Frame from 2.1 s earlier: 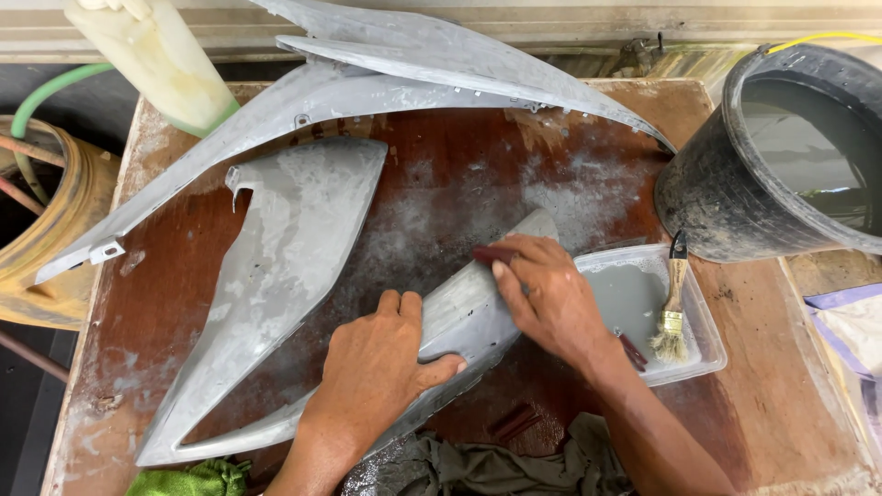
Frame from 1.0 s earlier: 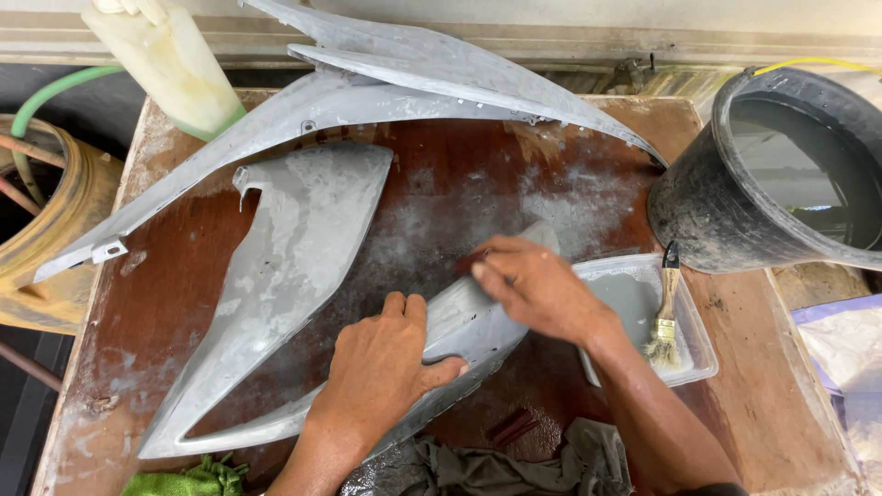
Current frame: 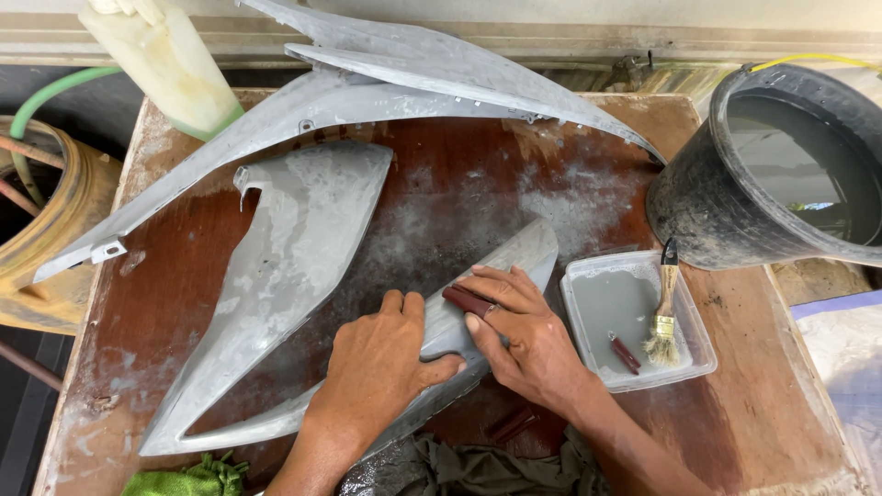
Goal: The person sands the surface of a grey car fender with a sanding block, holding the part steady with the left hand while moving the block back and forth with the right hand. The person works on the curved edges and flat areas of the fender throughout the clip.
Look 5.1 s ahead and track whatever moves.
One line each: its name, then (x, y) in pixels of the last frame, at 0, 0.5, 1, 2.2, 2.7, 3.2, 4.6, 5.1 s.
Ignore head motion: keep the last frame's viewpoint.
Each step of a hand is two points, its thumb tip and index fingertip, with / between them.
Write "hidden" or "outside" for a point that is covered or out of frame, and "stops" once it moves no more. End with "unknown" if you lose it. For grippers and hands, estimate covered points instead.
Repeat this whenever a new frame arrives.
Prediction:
dark red sanding block: (467, 300) (483, 305) (511, 290) (472, 340) (492, 325) (527, 289) (515, 294) (491, 308)
right hand: (471, 323)/(452, 302) (483, 324)/(473, 317) (508, 302)/(502, 295) (465, 354)/(462, 336) (484, 336)/(482, 320) (516, 303)/(515, 293) (506, 311)/(502, 315) (482, 322)/(473, 319)

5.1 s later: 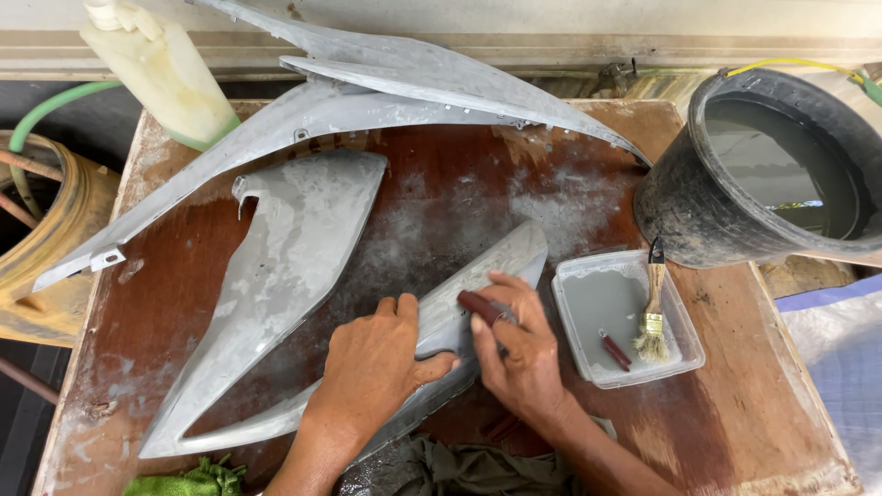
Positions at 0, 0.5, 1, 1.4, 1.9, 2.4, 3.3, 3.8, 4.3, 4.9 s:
dark red sanding block: (481, 307) (461, 316) (467, 301) (456, 304) (463, 293) (468, 281) (461, 280) (463, 282) (483, 270) (473, 286)
right hand: (473, 321)/(465, 318) (457, 335)/(447, 325) (466, 320)/(456, 314) (457, 325)/(443, 315) (463, 309)/(450, 302) (468, 295)/(455, 290) (465, 296)/(453, 291) (463, 300)/(455, 305) (485, 286)/(486, 308) (472, 301)/(458, 292)

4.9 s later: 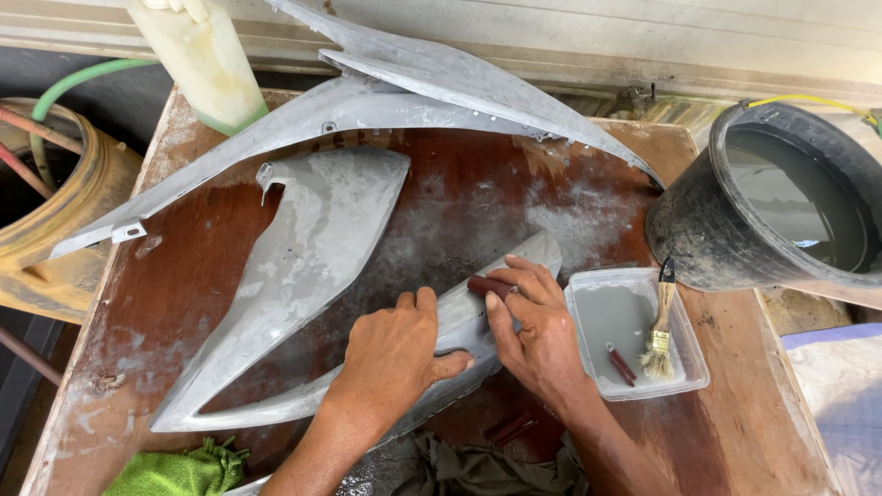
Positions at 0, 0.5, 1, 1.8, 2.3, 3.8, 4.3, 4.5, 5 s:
dark red sanding block: (491, 288) (492, 289) (494, 289) (493, 280) (485, 270) (465, 291) (469, 296) (486, 291) (485, 303)
left hand: (469, 363)/(417, 328) (468, 363)/(417, 328) (468, 361)/(419, 325) (470, 363)/(415, 313) (465, 363)/(414, 296) (470, 368)/(414, 280) stops
right hand: (489, 303)/(475, 293) (489, 305)/(478, 294) (493, 304)/(482, 307) (491, 293)/(481, 298) (489, 278)/(479, 277) (466, 309)/(470, 338) (467, 312)/(472, 342) (485, 305)/(473, 317) (485, 318)/(470, 314)

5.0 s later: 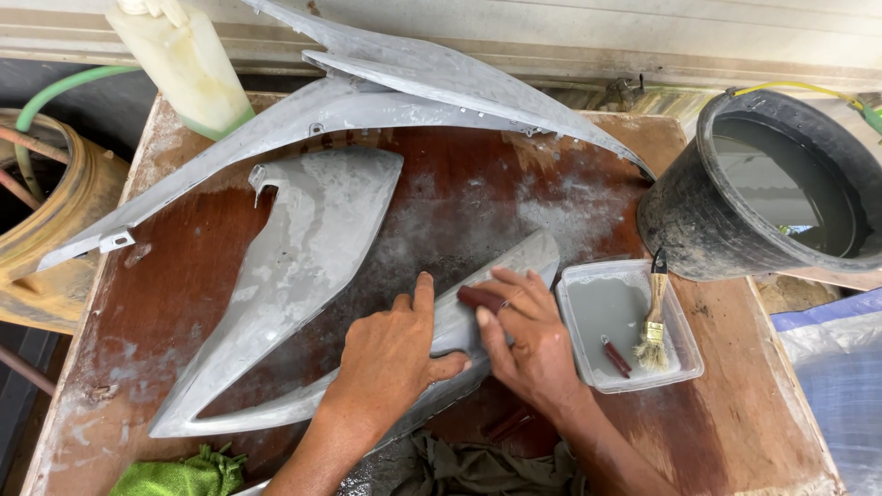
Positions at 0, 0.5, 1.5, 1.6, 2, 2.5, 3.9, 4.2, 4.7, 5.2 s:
dark red sanding block: (480, 299) (482, 299) (515, 277) (513, 277) (517, 276) (467, 305) (474, 297) (425, 327) (434, 318) (474, 293)
grey V-shaped fender panel: (452, 327) (452, 328) (461, 320) (461, 320) (461, 320) (437, 335) (436, 336) (408, 347) (411, 344) (434, 337)
left hand: (464, 363)/(415, 279) (464, 363)/(415, 281) (460, 357)/(448, 290) (457, 358)/(457, 294) (415, 368)/(403, 310) (416, 364)/(377, 335) (413, 373)/(382, 288) stops
right hand: (481, 314)/(466, 310) (480, 312)/(469, 311) (510, 292)/(504, 277) (509, 293)/(503, 278) (512, 291)/(506, 274) (467, 320)/(457, 318) (471, 310)/(462, 302) (419, 348)/(412, 335) (430, 332)/(420, 338) (475, 305)/(466, 310)

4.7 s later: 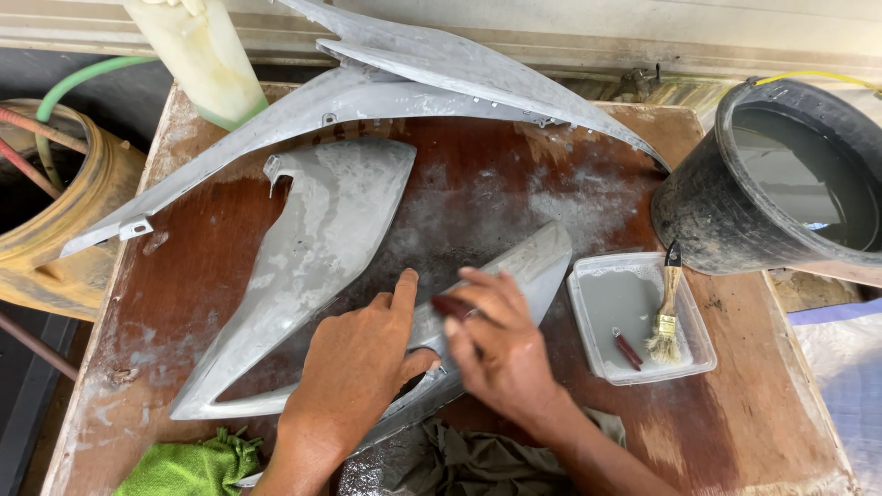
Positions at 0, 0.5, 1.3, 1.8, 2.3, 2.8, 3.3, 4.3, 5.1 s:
dark red sanding block: (453, 306) (492, 281) (489, 288) (535, 257) (542, 263) (535, 274) (546, 264) (543, 258) (512, 273)
grey V-shaped fender panel: (430, 331) (453, 324) (458, 322) (477, 306) (486, 298) (485, 299) (487, 299) (484, 299) (480, 303)
left hand: (431, 360)/(400, 272) (433, 359)/(400, 272) (433, 361)/(399, 281) (471, 341)/(440, 285) (484, 326)/(459, 263) stops
right hand: (450, 319)/(440, 325) (494, 293)/(484, 297) (490, 307)/(476, 295) (529, 273)/(524, 258) (537, 280)/(532, 263) (531, 291)/(523, 289) (537, 280)/(536, 267) (539, 273)/(530, 254) (514, 294)/(499, 276)

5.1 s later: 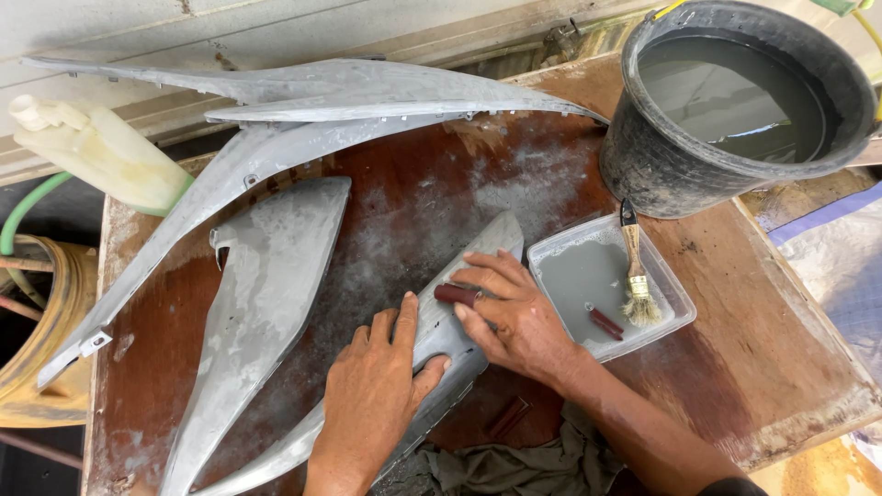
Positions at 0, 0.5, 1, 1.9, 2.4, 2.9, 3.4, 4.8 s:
dark red sanding block: (458, 295) (458, 292) (459, 289) (456, 298) (462, 287) (466, 279) (467, 271) (459, 281)
right hand: (464, 315)/(445, 301) (464, 309)/(449, 299) (463, 304)/(448, 292) (461, 315)/(445, 307) (464, 301)/(451, 291) (468, 294)/(457, 285) (468, 288)/(459, 282) (460, 296)/(449, 290)

